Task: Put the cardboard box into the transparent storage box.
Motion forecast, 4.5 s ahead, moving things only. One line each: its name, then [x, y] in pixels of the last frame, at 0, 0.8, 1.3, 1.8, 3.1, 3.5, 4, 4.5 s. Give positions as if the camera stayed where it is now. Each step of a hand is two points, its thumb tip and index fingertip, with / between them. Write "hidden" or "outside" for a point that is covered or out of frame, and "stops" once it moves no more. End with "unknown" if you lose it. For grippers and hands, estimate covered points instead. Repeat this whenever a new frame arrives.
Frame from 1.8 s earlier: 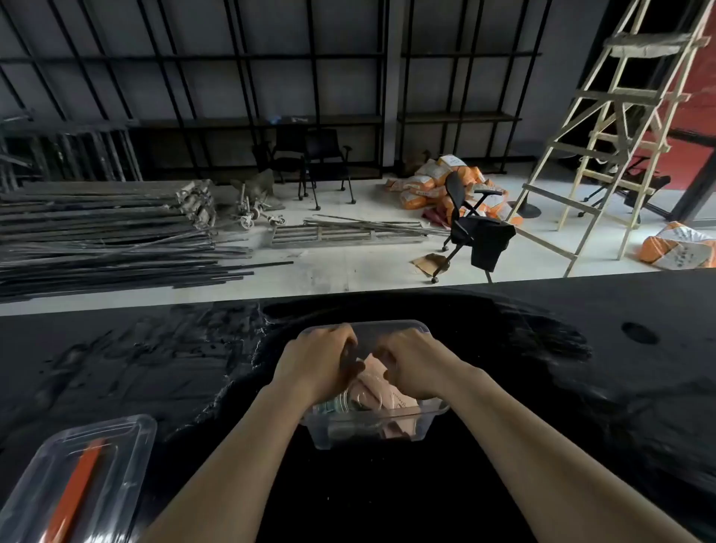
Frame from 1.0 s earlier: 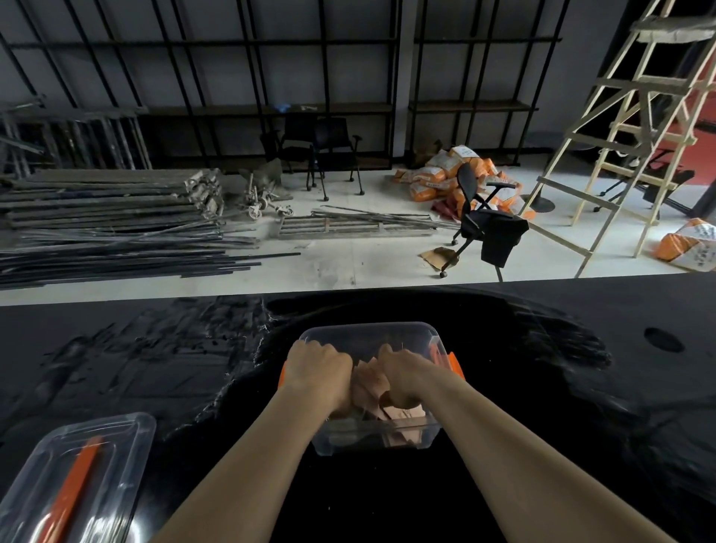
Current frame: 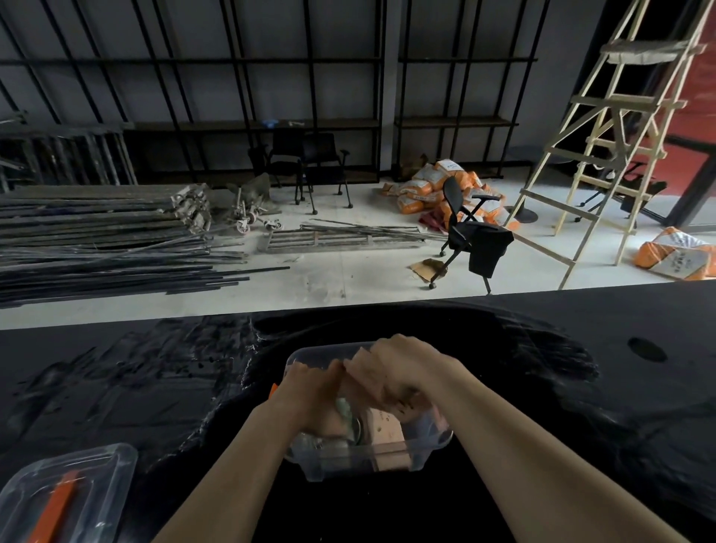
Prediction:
stack of flat brown cardboard pieces: [378, 397] [387, 373] [391, 365] [371, 324] [366, 328] [387, 332] [384, 343] [374, 342]
left hand: [347, 418]/[340, 366] [400, 407]/[364, 371] [379, 398]/[371, 378] [351, 336]/[356, 314] [343, 318]/[326, 311] [330, 321]/[314, 303] [357, 333]/[353, 317] [332, 289]/[358, 325]
right hand: [386, 394]/[381, 378] [388, 372]/[394, 343] [394, 366]/[400, 344] [379, 343]/[388, 332] [376, 339]/[376, 317] [395, 331]/[382, 313] [386, 342]/[361, 326] [377, 340]/[370, 345]

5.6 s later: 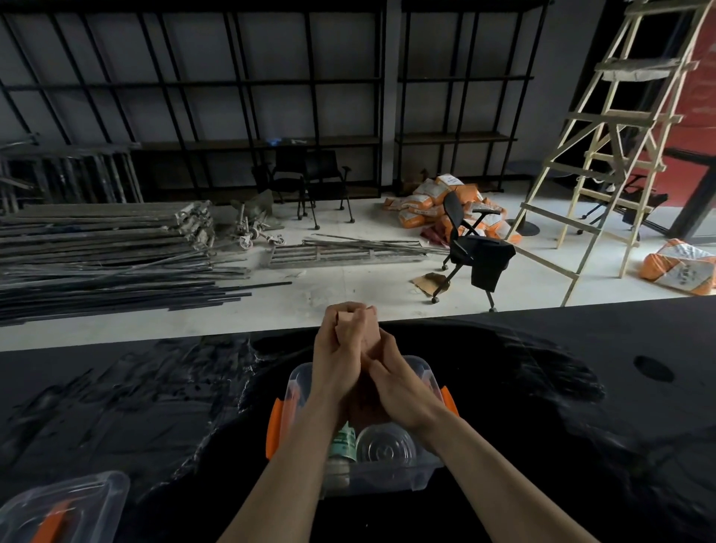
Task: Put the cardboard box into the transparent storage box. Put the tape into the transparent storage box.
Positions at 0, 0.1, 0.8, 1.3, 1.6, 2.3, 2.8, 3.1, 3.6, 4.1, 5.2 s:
stack of flat brown cardboard pieces: [362, 353] [366, 353] [397, 361] [399, 375] [398, 386] [408, 446] [404, 447] [402, 447] [388, 426] [380, 441] [391, 449]
clear round plastic discs: [386, 448] [386, 448] [386, 448] [394, 447] [388, 445] [356, 426] [358, 442] [361, 439] [363, 427] [357, 432] [345, 410]
left hand: [362, 314]/[365, 315] [366, 312]/[366, 326] [352, 334]/[355, 336] [404, 449]/[391, 419] [389, 457]/[384, 426] [364, 421]/[370, 379] [362, 433]/[366, 396] [362, 435]/[364, 399] [363, 434]/[364, 397] [359, 438]/[365, 401] [339, 395]/[361, 373]
right hand: [362, 359]/[362, 336] [363, 362]/[364, 330] [392, 369]/[400, 333] [401, 376]/[409, 319] [396, 384]/[382, 319] [394, 420]/[378, 359] [389, 437]/[389, 409] [388, 438]/[380, 405] [371, 453]/[383, 401] [385, 425]/[381, 409] [375, 396]/[370, 381]

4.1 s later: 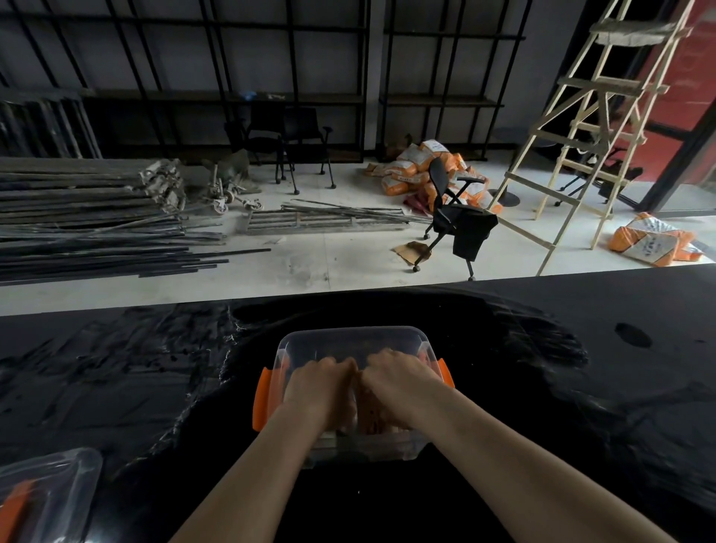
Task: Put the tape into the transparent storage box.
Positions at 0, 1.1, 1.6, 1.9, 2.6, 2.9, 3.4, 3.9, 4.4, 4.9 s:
stack of flat brown cardboard pieces: [375, 412] [384, 423] stops
clear round plastic discs: [350, 403] [338, 382] [344, 363] [346, 367] [366, 381] [366, 377] [348, 370] [348, 369] [367, 384] [374, 374]
left hand: [350, 408]/[356, 370] [329, 365]/[353, 342] [330, 336]/[322, 314] [331, 342]/[325, 321] [315, 403]/[314, 379] [319, 393]/[326, 355] [315, 354]/[327, 334] [342, 358]/[337, 322] [309, 384]/[342, 358] [341, 413]/[358, 402]
right hand: [377, 394]/[373, 378] [368, 365]/[362, 351] [369, 351]/[363, 345] [356, 359]/[352, 351] [369, 368]/[363, 352] [370, 360]/[364, 347] [365, 355]/[359, 345] [350, 346]/[348, 342] [374, 362]/[365, 347] [377, 359]/[376, 348]

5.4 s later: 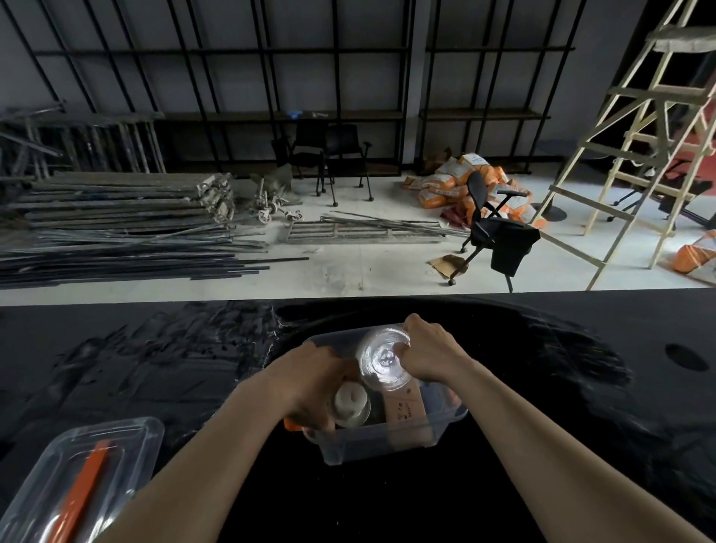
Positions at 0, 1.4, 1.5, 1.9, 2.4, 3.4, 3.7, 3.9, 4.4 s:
clear round plastic discs: [384, 358] [395, 379] [400, 384] [366, 381] [347, 380] [356, 380] stops
small green-labelled bottle with white cap: [350, 405] [355, 429] [358, 430] [346, 421] stops
left hand: [333, 433]/[361, 383] [370, 476]/[365, 421] [366, 477]/[371, 422] [364, 386]/[351, 363] [330, 369]/[344, 338] [339, 363]/[351, 351] [339, 377]/[351, 312] stops
right hand: [397, 342]/[406, 330] [415, 366]/[411, 343] [418, 370]/[416, 349] [386, 364]/[374, 346] [362, 374]/[355, 345] [375, 353]/[366, 336] [380, 367]/[379, 313] [379, 370]/[386, 318] [386, 366]/[390, 316]

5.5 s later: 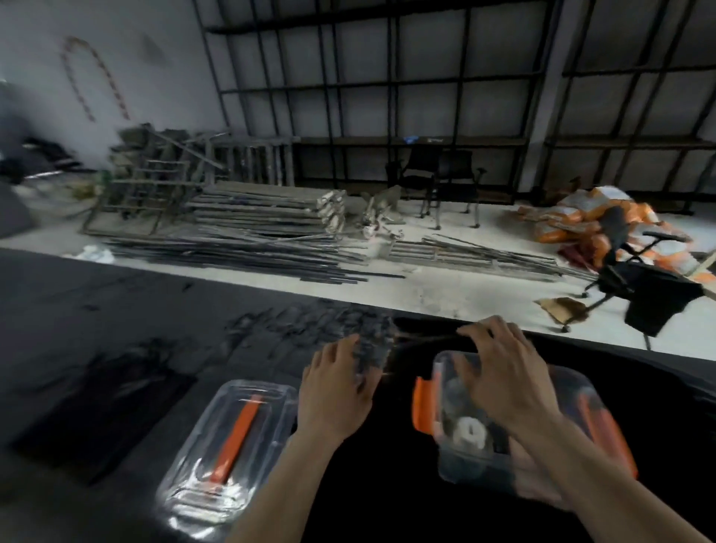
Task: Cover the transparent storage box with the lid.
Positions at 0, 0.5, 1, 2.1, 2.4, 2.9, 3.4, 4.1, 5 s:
clear box lid with orange handle: [233, 446] [235, 449] [237, 461] [481, 318] [527, 385] [514, 398] [510, 406] stops
left hand: [376, 369]/[358, 336] [178, 466]/[139, 470] [163, 501]/[148, 514] [419, 304]/[407, 278] [477, 361]/[460, 336] [453, 392]/[457, 359] [494, 384]/[464, 344] [465, 368]/[440, 335] [453, 362]/[446, 385]
right hand: [456, 356]/[461, 336] [263, 405]/[273, 381] [248, 407]/[267, 388] [555, 321]/[567, 323] [610, 365]/[621, 410] [607, 415]/[605, 421] [567, 395]/[577, 362] [568, 396]/[605, 371] [605, 406]/[602, 424]

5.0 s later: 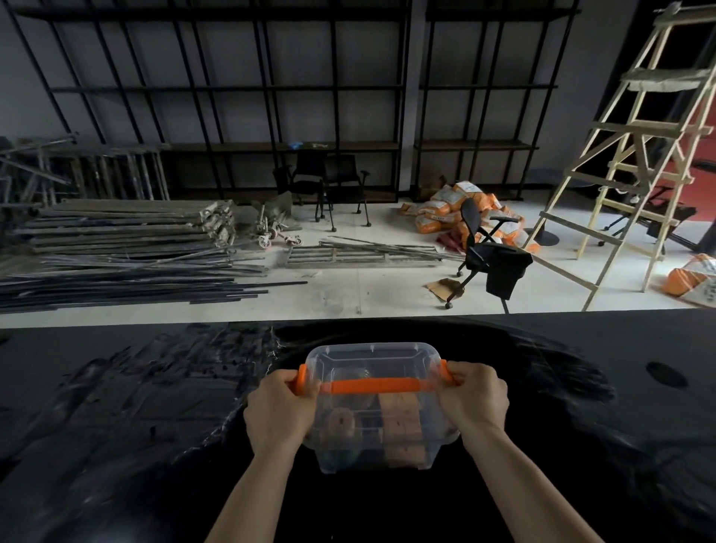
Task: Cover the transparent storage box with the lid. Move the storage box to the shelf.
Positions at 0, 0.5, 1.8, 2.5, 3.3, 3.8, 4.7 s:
transparent storage box with orange latches: [375, 412] [375, 413] [451, 360] outside outside hidden hidden
clear box lid with orange handle: [374, 387] [373, 387] [472, 326] outside hidden hidden hidden
left hand: [317, 364]/[313, 389] [314, 364]/[303, 371] [429, 319]/[422, 330] outside/[693, 387] outside unknown
right hand: [441, 372]/[441, 388] [440, 360]/[440, 370] [523, 317]/[527, 337] outside unknown

